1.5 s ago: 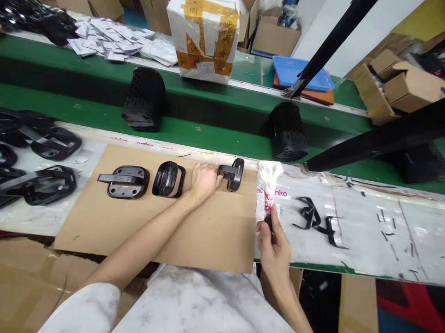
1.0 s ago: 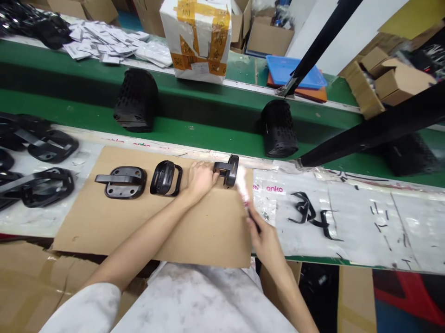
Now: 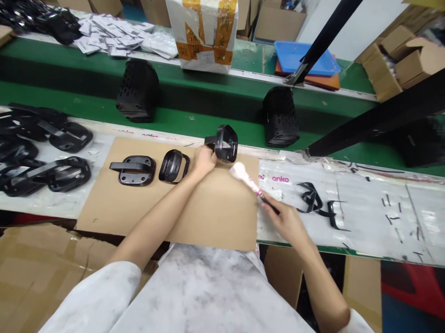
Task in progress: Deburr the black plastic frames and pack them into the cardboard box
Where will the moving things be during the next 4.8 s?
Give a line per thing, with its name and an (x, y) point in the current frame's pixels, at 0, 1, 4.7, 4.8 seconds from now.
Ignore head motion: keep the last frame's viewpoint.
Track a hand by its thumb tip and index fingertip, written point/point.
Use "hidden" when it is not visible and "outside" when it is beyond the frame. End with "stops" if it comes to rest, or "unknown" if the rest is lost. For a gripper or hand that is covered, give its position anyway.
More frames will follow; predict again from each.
black plastic frame with handle: (224, 145) (230, 177) hidden hidden
black plastic frame with handle: (136, 170) (136, 170) (216, 166) (214, 164)
hammer with white wrapped head: (257, 191) (264, 186) (276, 187) (276, 187)
left hand: (219, 148)/(220, 154) (236, 157)/(226, 168) (224, 155)/(222, 154) (223, 153)/(221, 151)
right hand: (263, 207)/(259, 194) (265, 189)/(260, 179) (305, 189)/(302, 186) (305, 194)/(302, 187)

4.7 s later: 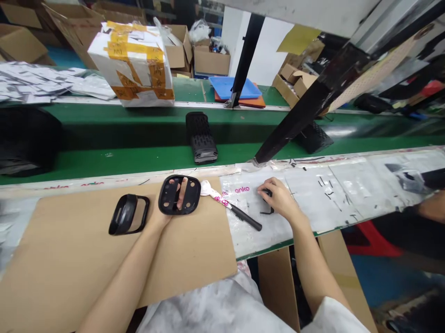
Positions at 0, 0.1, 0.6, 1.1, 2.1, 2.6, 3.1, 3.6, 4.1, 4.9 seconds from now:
black plastic frame with handle: (179, 195) (176, 195) (173, 191) (180, 191) (193, 195) (194, 195) (195, 193) (193, 194) (194, 194) (198, 196)
black U-shaped trim strip: (267, 195) (270, 196) (239, 179) (222, 170) (187, 179) (189, 178) (189, 179) (187, 179) (188, 177) (190, 180)
black U-shaped trim strip: (268, 209) (268, 209) (238, 191) (219, 181) (234, 186) stops
right hand: (262, 194)/(260, 191) (264, 197)/(260, 192) (248, 176)/(249, 173) (230, 173)/(232, 171) (204, 180)/(201, 180) (203, 179)/(202, 180) (204, 178)/(202, 179) (203, 179)/(201, 179) stops

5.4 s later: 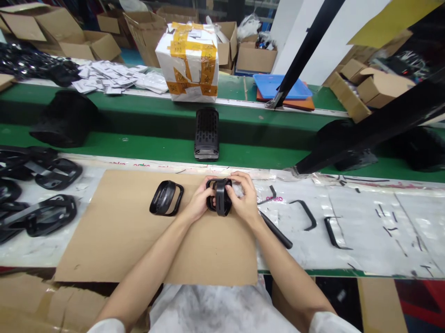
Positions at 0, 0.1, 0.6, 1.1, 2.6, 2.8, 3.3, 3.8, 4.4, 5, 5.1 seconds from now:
left hand: (217, 194)/(218, 182) (216, 194)/(217, 184) (215, 178)/(220, 183) (218, 181)/(220, 187) (221, 188)/(224, 189) (221, 189)/(223, 190) (219, 188)/(220, 186) (220, 181)/(221, 186) (221, 182)/(223, 183) (217, 178)/(219, 190) (216, 178)/(220, 191)

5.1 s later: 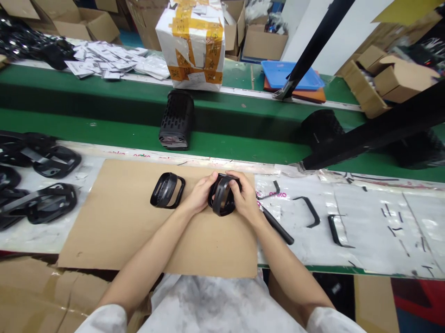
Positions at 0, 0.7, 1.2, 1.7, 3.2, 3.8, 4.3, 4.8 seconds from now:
black plastic frame with handle: (224, 194) (225, 196) (223, 197) (223, 199) (227, 188) (211, 177) (224, 182) (224, 180)
hammer with white wrapped head: (266, 213) (266, 213) (266, 213) (266, 213) (266, 213) (266, 213) (258, 206) (273, 219)
black U-shaped trim strip: (274, 192) (274, 192) (274, 192) (274, 192) (274, 192) (274, 196) (290, 191) (290, 191)
left hand: (220, 171)/(223, 185) (225, 183)/(226, 181) (222, 177)/(223, 185) (217, 175)/(218, 187) (219, 192)/(221, 193) (223, 177)/(221, 174) (216, 178)/(214, 183) (215, 179)/(208, 189)
right hand: (232, 180)/(226, 173) (240, 182)/(229, 175) (237, 184)/(227, 179) (237, 185)/(225, 181) (243, 181)/(239, 173) (280, 200)/(275, 197) (259, 214)/(259, 203) (275, 218)/(266, 220)

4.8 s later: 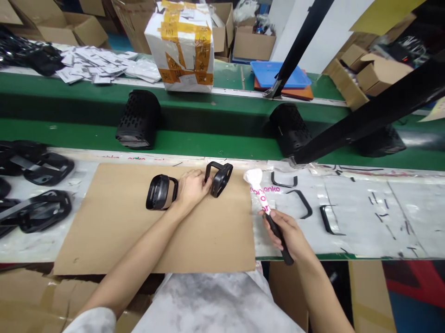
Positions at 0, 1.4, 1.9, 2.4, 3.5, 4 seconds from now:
black plastic frame with handle: (220, 179) (222, 179) (223, 179) (224, 180) (203, 186) (219, 179)
hammer with white wrapped head: (267, 212) (238, 206) (236, 209) (237, 209) (226, 180) (232, 184)
left hand: (211, 177)/(204, 187) (208, 181)/(205, 184) (209, 181)/(207, 181) (209, 181)/(208, 181) (213, 183)/(211, 183) (212, 186)/(202, 199)
right hand: (269, 211)/(261, 214) (244, 222)/(240, 206) (249, 225)/(249, 207) (244, 223)/(245, 205) (223, 199)/(228, 189) (227, 198)/(230, 197)

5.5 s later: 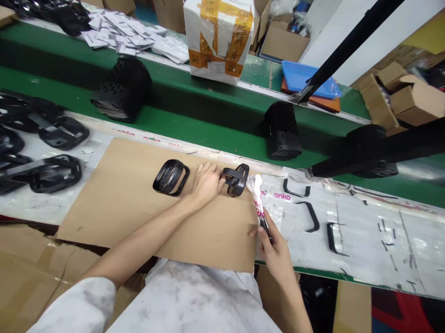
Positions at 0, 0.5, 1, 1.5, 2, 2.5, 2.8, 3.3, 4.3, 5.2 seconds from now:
black plastic frame with handle: (236, 179) (235, 179) (236, 178) (235, 179) (235, 178) (221, 194) (221, 193) (235, 184) (235, 168) (240, 176)
hammer with white wrapped head: (261, 212) (255, 215) (257, 213) (245, 216) (253, 212) (255, 204) hidden hidden hidden hidden
left hand: (221, 177)/(219, 177) (221, 177)/(219, 177) (221, 177)/(219, 178) (221, 176)/(219, 177) (220, 176)/(218, 178) (224, 174)/(221, 180) (222, 173)/(221, 175) (222, 171)/(221, 173) (226, 171)/(223, 177) (229, 183)/(222, 182)
right hand: (259, 225)/(263, 209) (254, 229)/(259, 212) (254, 230)/(258, 212) (247, 230)/(249, 212) (252, 228)/(252, 210) (257, 212)/(255, 197) (232, 187)/(223, 171) (243, 175)/(239, 167) (250, 171)/(242, 162) (242, 174)/(238, 170)

